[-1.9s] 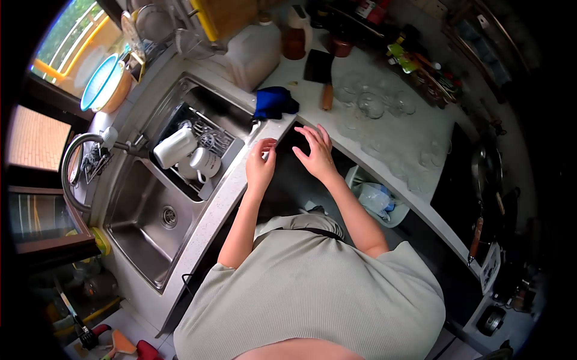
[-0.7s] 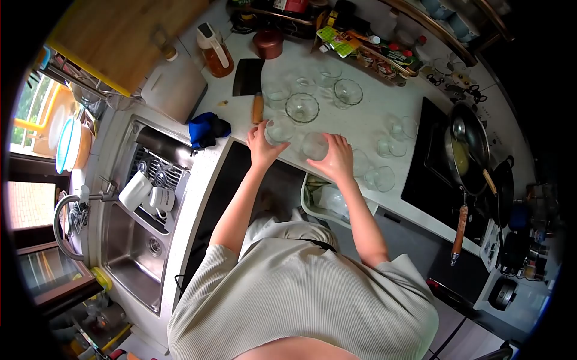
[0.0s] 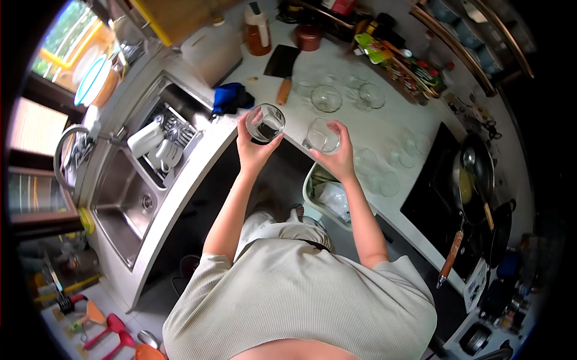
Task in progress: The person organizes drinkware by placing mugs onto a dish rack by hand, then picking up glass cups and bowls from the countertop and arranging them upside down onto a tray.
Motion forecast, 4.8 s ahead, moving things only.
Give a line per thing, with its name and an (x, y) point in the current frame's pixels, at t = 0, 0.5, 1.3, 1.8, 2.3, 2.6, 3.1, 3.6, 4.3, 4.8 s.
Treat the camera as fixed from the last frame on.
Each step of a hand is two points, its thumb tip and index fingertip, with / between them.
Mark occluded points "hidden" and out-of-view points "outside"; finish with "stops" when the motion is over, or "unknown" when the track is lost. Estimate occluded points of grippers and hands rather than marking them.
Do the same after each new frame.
clear square glass cup: (265, 123) (198, 126) (191, 128) (184, 128) (204, 123) (250, 126) (336, 205) (421, 317) (445, 324) (456, 315)
clear square glass cup: (323, 136) (239, 117) (201, 97) (205, 96) (248, 96) (307, 124) (376, 230) (420, 318) (439, 327) (457, 318)
left hand: (281, 134)/(253, 110) (209, 128)/(192, 119) (180, 125)/(198, 119) (170, 124)/(194, 121) (196, 123)/(206, 117) (239, 132)/(249, 115) (317, 201)/(339, 190) (415, 320)/(424, 304) (447, 320)/(445, 320) (460, 313)/(458, 308)
right hand: (311, 150)/(331, 122) (229, 129)/(234, 98) (193, 80)/(187, 107) (199, 78)/(190, 105) (250, 91)/(241, 94) (305, 129)/(310, 110) (384, 253)/(382, 225) (421, 338)/(428, 314) (441, 338)/(442, 329) (459, 326)/(459, 319)

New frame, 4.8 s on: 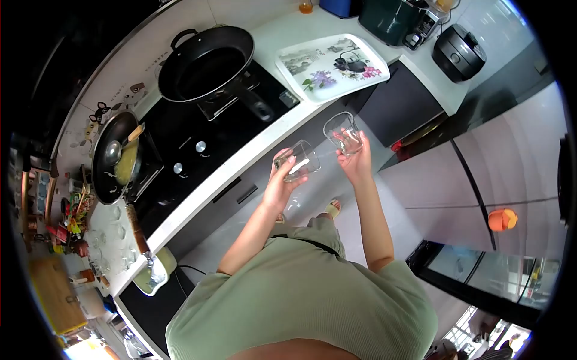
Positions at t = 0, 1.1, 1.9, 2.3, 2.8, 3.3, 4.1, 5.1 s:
clear square glass cup: (298, 161) (310, 76) (293, 53) stops
clear square glass cup: (343, 133) (352, 63) (307, 45) (304, 47) (307, 46) (306, 45) (309, 47) (310, 49)
left hand: (289, 157)/(291, 151) (320, 78)/(300, 68) (295, 55)/(290, 45) (293, 56)/(288, 45) (293, 58)/(289, 44) (295, 57)/(287, 45) (299, 57)/(289, 41) (297, 69)/(285, 60)
right hand: (360, 131)/(343, 130) (355, 56)/(351, 59) (312, 49)/(307, 36) (308, 51)/(303, 37) (312, 49)/(305, 35) (311, 48)/(304, 34) (313, 52)/(305, 36) (317, 44)/(313, 37)

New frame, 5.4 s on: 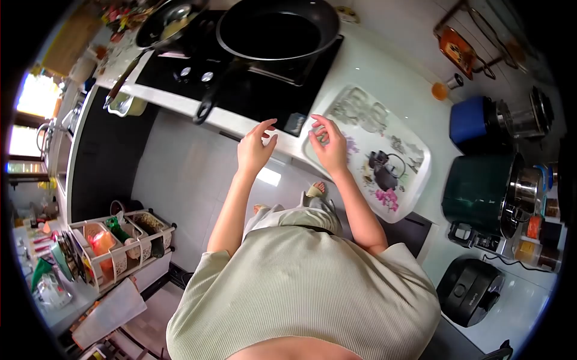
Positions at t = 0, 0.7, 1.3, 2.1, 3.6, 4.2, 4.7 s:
clear square glass cup: hidden (124, 74) (124, 74) (124, 74) (103, 85) (76, 110) (71, 109)
clear square glass cup: hidden (133, 75) (133, 75) (133, 75) (120, 81) (87, 94) (84, 91)
left hand: (274, 137)/(275, 120) (144, 186)/(140, 178) (102, 145)/(100, 139) (95, 118)/(94, 111) (96, 85)/(91, 81) (71, 109)/(67, 108) (66, 108)/(62, 109)
right hand: (311, 133)/(313, 117) (156, 171)/(147, 161) (116, 135)/(111, 127) (111, 103)/(113, 90) (105, 85)/(109, 73) (75, 101)/(78, 91) (74, 97)/(76, 87)

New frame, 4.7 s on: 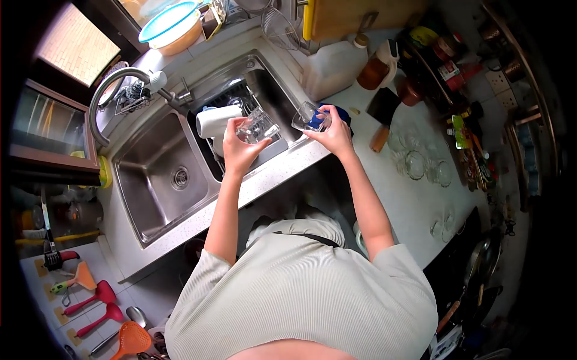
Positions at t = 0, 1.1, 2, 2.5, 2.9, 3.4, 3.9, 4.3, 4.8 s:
clear square glass cup: (257, 129) (266, 110) (334, 182) (402, 279) (399, 346) outside outside outside outside
clear square glass cup: (309, 118) (305, 117) (390, 203) (414, 295) (398, 347) outside outside outside outside
left hand: (268, 139)/(246, 121) (271, 124)/(252, 102) (328, 194)/(337, 175) (400, 292)/(409, 275) (395, 354)/(404, 343) outside outside outside outside
right hand: (305, 132)/(321, 111) (306, 130)/(312, 105) (399, 225)/(393, 200) (415, 314)/(419, 291) (393, 359)/(403, 345) outside outside outside outside

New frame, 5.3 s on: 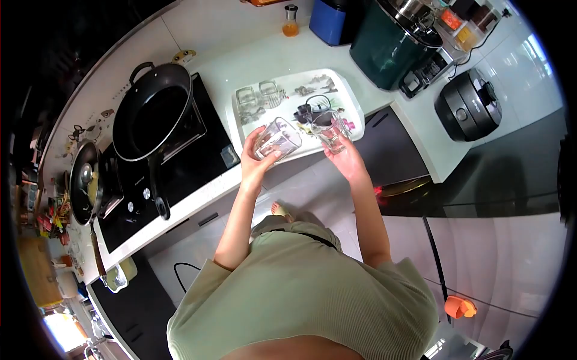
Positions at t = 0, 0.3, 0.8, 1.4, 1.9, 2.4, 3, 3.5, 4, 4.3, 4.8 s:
clear square glass cup: (277, 139) (283, 115) (286, 86) (291, 85) (292, 85) (293, 84) (290, 86) (290, 86) (290, 86) (290, 86) hidden
clear square glass cup: (331, 130) (332, 107) (325, 79) (311, 80) (309, 81) (310, 79) (312, 81) (312, 81) (312, 81) (312, 81) hidden
left hand: (280, 152)/(262, 128) (292, 125)/(268, 103) (298, 94)/(288, 71) (291, 89)/(294, 71) (292, 90)/(292, 71) (294, 88)/(295, 67) (270, 121)/(262, 107) (220, 256)/(208, 255) (191, 321)/(183, 323) (155, 323)/(148, 324) (120, 308)/(114, 308)
right hand: (339, 135)/(331, 126) (337, 109)/(334, 102) (324, 86)/(326, 69) (315, 86)/(311, 69) (313, 87)/(307, 68) (313, 86)/(308, 65) (287, 110)/(283, 104) (222, 236)/(213, 237) (185, 301)/(178, 304) (152, 301)/(144, 301) (124, 289)/(116, 286)

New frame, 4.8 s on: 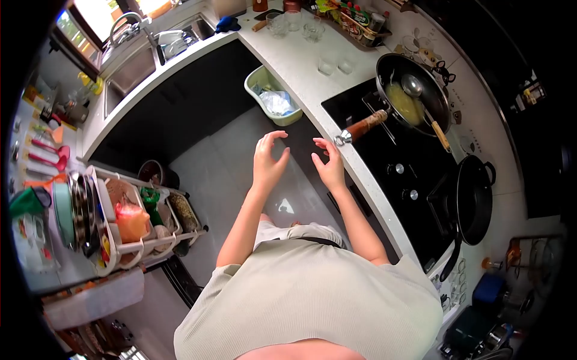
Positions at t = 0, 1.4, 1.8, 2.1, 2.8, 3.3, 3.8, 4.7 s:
clear round glass cup: (326, 67) (329, 63) (326, 59) (311, 36) (308, 33) (304, 31) (296, 31) (283, 90)
clear round glass cup: (345, 65) (350, 63) (349, 59) (337, 45) (326, 40) (325, 40) (329, 61) (294, 129)
left hand: (287, 150)/(284, 136) (322, 70)/(328, 53) (324, 66)/(327, 51) (307, 43)/(312, 28) (299, 31)/(311, 28) (295, 32)/(307, 25) (293, 24)/(301, 32) (264, 84)/(295, 93)
right hand: (313, 156)/(315, 141) (342, 68)/(358, 62) (340, 63)/(354, 59) (331, 53)/(344, 42) (333, 48)/(328, 33) (323, 48)/(330, 32) (319, 59)/(340, 64) (273, 129)/(308, 123)

